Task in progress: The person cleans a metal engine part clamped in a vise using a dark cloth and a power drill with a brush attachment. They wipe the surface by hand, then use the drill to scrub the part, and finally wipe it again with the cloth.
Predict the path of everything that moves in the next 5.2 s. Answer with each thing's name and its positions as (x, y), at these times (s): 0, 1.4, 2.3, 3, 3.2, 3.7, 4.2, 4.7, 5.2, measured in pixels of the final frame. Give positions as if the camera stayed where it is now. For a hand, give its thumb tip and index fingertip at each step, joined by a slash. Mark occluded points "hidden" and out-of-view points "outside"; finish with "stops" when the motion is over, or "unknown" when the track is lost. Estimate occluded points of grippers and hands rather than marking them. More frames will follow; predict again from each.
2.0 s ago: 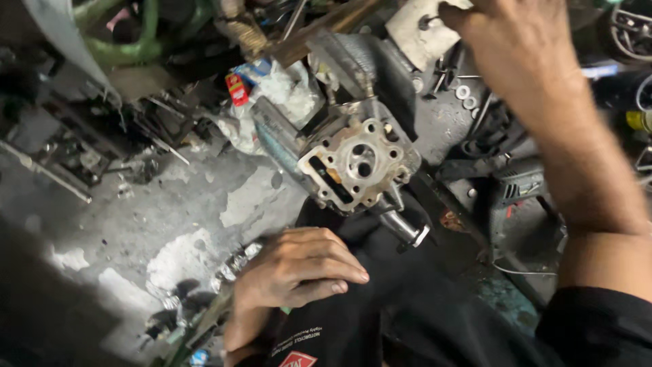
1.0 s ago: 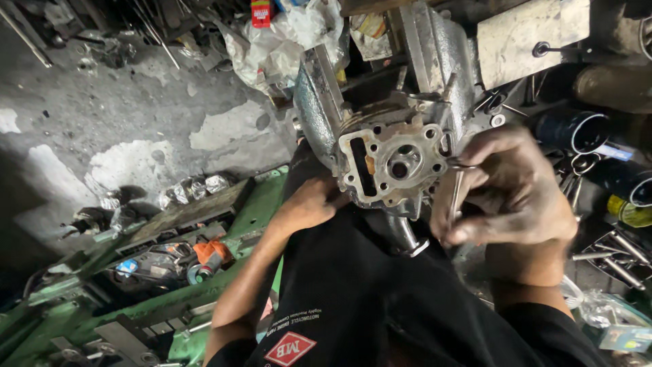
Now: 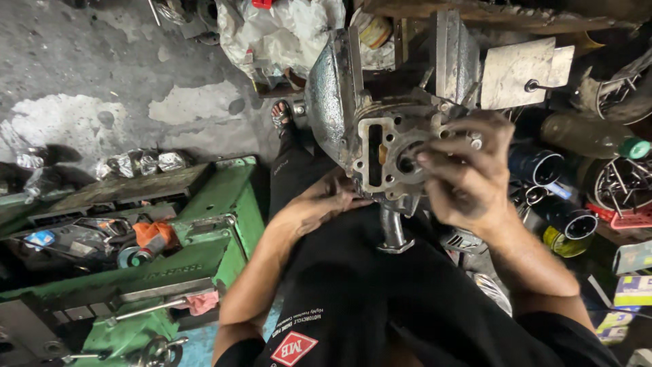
steel engine valve: (448, 149) (417, 149) hidden hidden hidden hidden hidden hidden (537, 63)
left hand: (348, 192)/(358, 168) (353, 190)/(372, 154) (356, 180)/(374, 147) (356, 180)/(372, 149) (359, 179)/(374, 151) (354, 177)/(368, 151) (306, 163)/(282, 155) (297, 164)/(274, 139) (293, 159)/(272, 127)
right hand: (416, 170)/(426, 163) (417, 196)/(411, 165) (421, 196)/(420, 163) (411, 183)/(405, 158) (419, 182)/(421, 165) outside (588, 87)/(597, 15) (574, 61)/(559, 51) (570, 81)/(577, 70)

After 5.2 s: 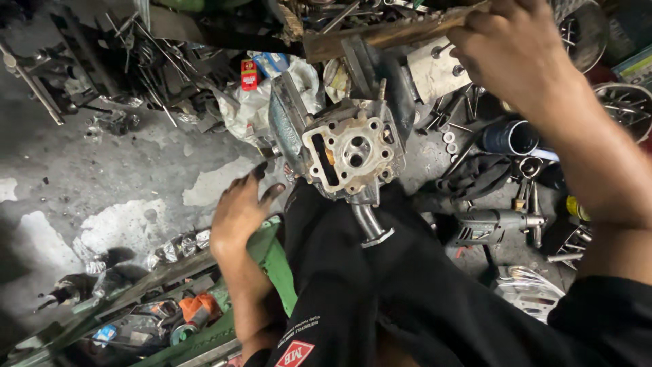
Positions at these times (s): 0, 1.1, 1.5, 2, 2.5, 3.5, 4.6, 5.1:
metal engine cylinder head: (349, 154) (347, 152) (345, 146) (344, 154) (343, 142) (375, 142) (362, 148) (359, 153)
steel vise handle: hidden (291, 195) (247, 100) hidden hidden hidden (277, 147) (284, 178)
left hand: (279, 188)/(258, 168) (317, 230)/(280, 193) (247, 86)/(212, 59) (270, 76)/(270, 66) (360, 77)/(341, 71) (360, 193)/(381, 197) (280, 116)/(294, 120) (306, 239)/(310, 235)
right hand: (465, 50)/(466, 40) (367, 225)/(360, 184) (369, 220)/(369, 181) (379, 235)/(372, 214) (383, 232)/(382, 212) (319, 74)/(325, 46) (363, 200)/(351, 211) (360, 204)/(348, 218)

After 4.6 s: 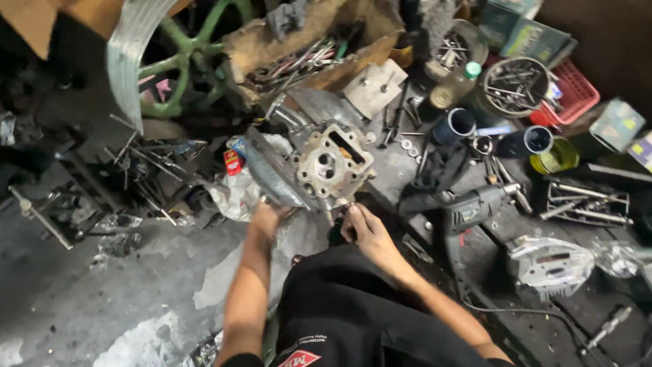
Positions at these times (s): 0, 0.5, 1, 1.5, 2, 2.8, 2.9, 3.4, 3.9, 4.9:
steel engine valve: (386, 83) (386, 83) (386, 83) (384, 99) (382, 121) (335, 166) (335, 167) (335, 167) (334, 168) hidden
steel vise handle: (269, 204) (279, 220) (275, 214) hidden hidden hidden hidden hidden hidden hidden
left hand: (264, 176)/(278, 178) (315, 270)/(319, 267) (308, 216)/(306, 209) (314, 234)/(313, 231) (335, 223)/(330, 225) (323, 225)/(327, 217) (323, 224)/(328, 213) (326, 222)/(328, 201) (336, 222)/(339, 205) (327, 220)/(319, 187)
right hand: (350, 208)/(345, 223) (350, 212)/(345, 231) (377, 210)/(377, 207) (416, 56)/(424, 48) (381, 129)/(385, 90) (344, 169)/(332, 155) (345, 167)/(337, 156) (358, 173)/(334, 161) (364, 191)/(329, 165) (384, 204)/(368, 202)

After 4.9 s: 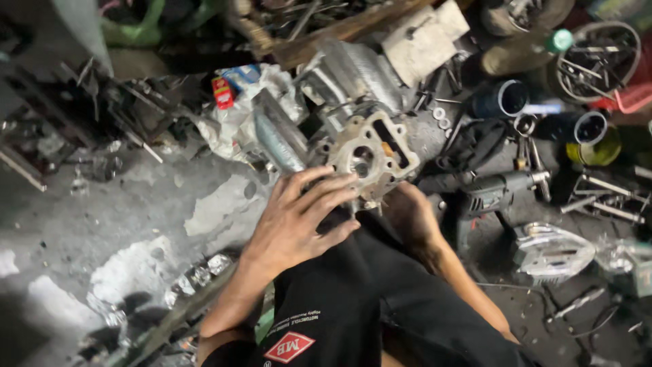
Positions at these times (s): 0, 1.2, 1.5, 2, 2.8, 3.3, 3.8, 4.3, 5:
metal engine cylinder head: (369, 155) (369, 155) (355, 147) stops
steel vise handle: hidden hidden hidden hidden (267, 169) (272, 172) (268, 167) (240, 132) hidden
left hand: (355, 229)/(349, 189) (359, 204)/(364, 168) (349, 203)/(326, 167) (287, 191)/(284, 190) (280, 158)/(282, 149) (294, 154)/(316, 158) (291, 161)/(299, 154) (257, 106)/(258, 98) (356, 198)/(359, 156)
right hand: (405, 184)/(385, 178) (381, 182)/(366, 174) (362, 199)/(357, 182) (355, 195)/(350, 172) (358, 194)/(357, 163) (358, 190)/(357, 163) (355, 190)/(354, 160) (355, 190)/(354, 164) (360, 186)/(366, 171)

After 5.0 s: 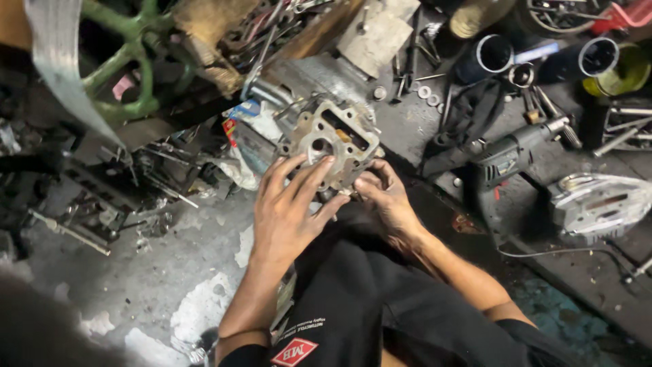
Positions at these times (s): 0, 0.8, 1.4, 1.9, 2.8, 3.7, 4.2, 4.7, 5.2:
dark cloth: (467, 117) (467, 117) (467, 117) (467, 117) (482, 116) (501, 117) stops
thin metal rod: (446, 105) (446, 105) (446, 105) (446, 105) (446, 105) (446, 83) (388, 156) hidden hidden
left hand: (344, 197)/(331, 157) (348, 200)/(341, 148) (363, 194)/(336, 138) (355, 180)/(329, 134) (349, 208)/(332, 155) (356, 199)/(331, 151) (352, 210)/(335, 148) (349, 204)/(335, 146) (348, 203)/(331, 138)
right hand: (359, 183)/(362, 167) (375, 178)/(357, 146) (372, 167)/(361, 153) (366, 170)/(356, 153) (461, 125)/(490, 99) (446, 98)/(455, 96) (391, 170)/(384, 169) (357, 173)/(348, 168) (354, 172)/(343, 164)

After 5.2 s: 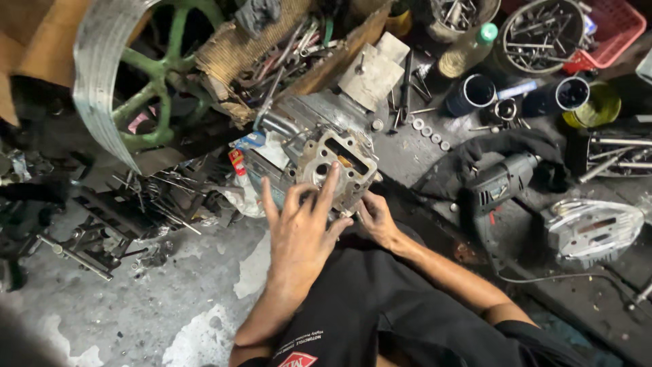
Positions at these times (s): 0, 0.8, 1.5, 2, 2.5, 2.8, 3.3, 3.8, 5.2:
plastic bottle with green cap: (467, 51) (467, 51) (467, 51) (467, 51) (467, 51) (467, 51) (495, 27) (429, 126) (521, 155)
left hand: (350, 225)/(335, 165) (350, 220)/(346, 168) (348, 226)/(337, 181) (329, 258)/(324, 235) (360, 223)/(352, 205) (363, 202)/(351, 183) (365, 202)/(362, 184) (369, 202)/(367, 184) (381, 199)/(382, 179)
right hand: (354, 199)/(345, 191) (346, 207)/(345, 200) (358, 202)/(359, 184) (358, 203)/(351, 194) (407, 181)/(395, 160) (463, 75)/(524, 20) (497, 45)/(526, 20) (419, 133)/(422, 120) (496, 169)/(571, 141)

